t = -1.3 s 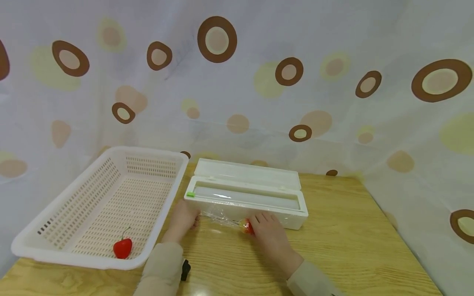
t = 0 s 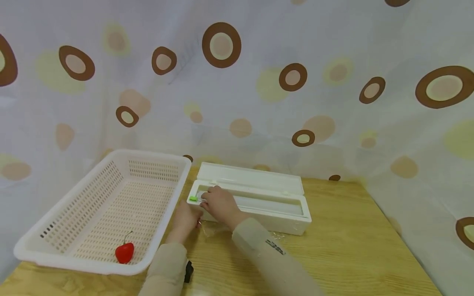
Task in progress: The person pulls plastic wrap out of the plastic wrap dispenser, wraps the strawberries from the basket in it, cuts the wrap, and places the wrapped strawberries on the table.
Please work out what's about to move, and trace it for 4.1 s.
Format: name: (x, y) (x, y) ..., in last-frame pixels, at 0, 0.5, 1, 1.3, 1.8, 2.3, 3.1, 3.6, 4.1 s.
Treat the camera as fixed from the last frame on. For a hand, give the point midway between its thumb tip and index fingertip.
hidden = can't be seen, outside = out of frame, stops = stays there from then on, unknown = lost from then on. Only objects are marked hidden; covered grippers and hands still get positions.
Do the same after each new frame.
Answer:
green slide cutter: (193, 198) (192, 198) (194, 198) (195, 199) (198, 199) (209, 202) (227, 204) (239, 206) (248, 207)
clear plastic wrap sheet: (215, 229) (211, 229) (212, 230) (213, 229) (213, 229) (221, 229) (230, 228) (235, 227) (235, 228)
right hand: (209, 200) (202, 200) (205, 199) (207, 200) (209, 201) (219, 203) (237, 206) (248, 207) (255, 208)

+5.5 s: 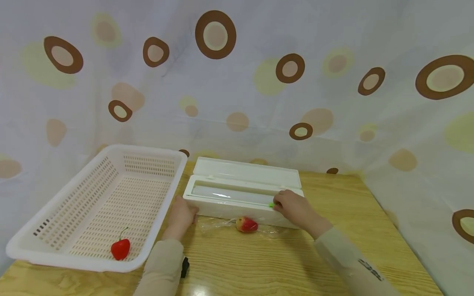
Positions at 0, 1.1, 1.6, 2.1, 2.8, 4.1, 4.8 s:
green slide cutter: (272, 205) (289, 208) (294, 209) (295, 209) (297, 209) (304, 208) (304, 208)
left hand: (198, 203) (198, 203) (199, 203) (198, 202) (198, 202) (202, 209) (212, 217)
right hand: (278, 206) (294, 209) (299, 210) (301, 211) (303, 210) (288, 217) (278, 227)

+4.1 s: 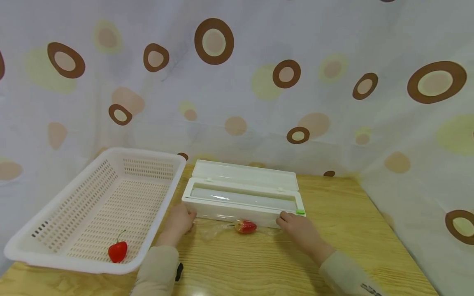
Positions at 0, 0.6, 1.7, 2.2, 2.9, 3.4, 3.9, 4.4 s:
clear plastic wrap sheet: (236, 224) (233, 229) (246, 229) (249, 229) (254, 234) (249, 227) (249, 219) (250, 218)
left hand: (200, 212) (210, 220) (239, 228) (249, 228) (253, 213) (254, 208) stops
right hand: (285, 220) (275, 230) (269, 230) (267, 227) (256, 229) (253, 237) (254, 227) (260, 211)

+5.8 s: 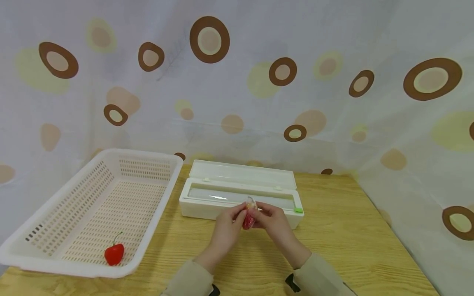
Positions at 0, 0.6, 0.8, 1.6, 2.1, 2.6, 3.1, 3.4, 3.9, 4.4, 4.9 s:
red and yellow strawberry: (250, 217) (261, 214) (285, 206) hidden hidden hidden (323, 218) stops
clear plastic wrap sheet: (250, 213) (261, 209) (286, 201) (322, 205) (324, 209) (325, 213) (327, 218) stops
left hand: (252, 204) (250, 203) (238, 202) (208, 195) (210, 191) (214, 190) (213, 187) (213, 184) (212, 180) stops
right hand: (254, 203) (269, 200) (290, 194) (322, 211) (323, 206) (292, 195) (284, 201) (277, 200) (266, 198) (278, 200) (285, 194)

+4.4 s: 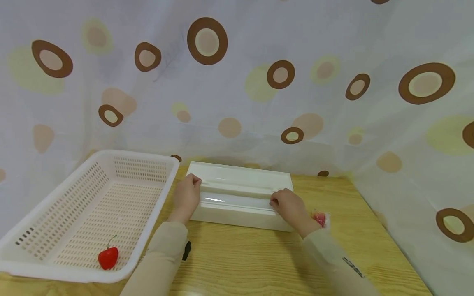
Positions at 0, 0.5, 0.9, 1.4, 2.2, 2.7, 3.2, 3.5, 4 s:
clear plastic wrap sheet: (237, 195) (240, 193) (240, 191) (243, 189) (244, 185) (244, 184) (244, 181) stops
left hand: (208, 180) (208, 179) (207, 176) (206, 173) (206, 166) (205, 162) (203, 158) (202, 155) (200, 155)
right hand: (275, 202) (282, 196) (284, 190) (287, 183) (291, 176) (292, 172) (295, 169) (297, 167) (304, 171)

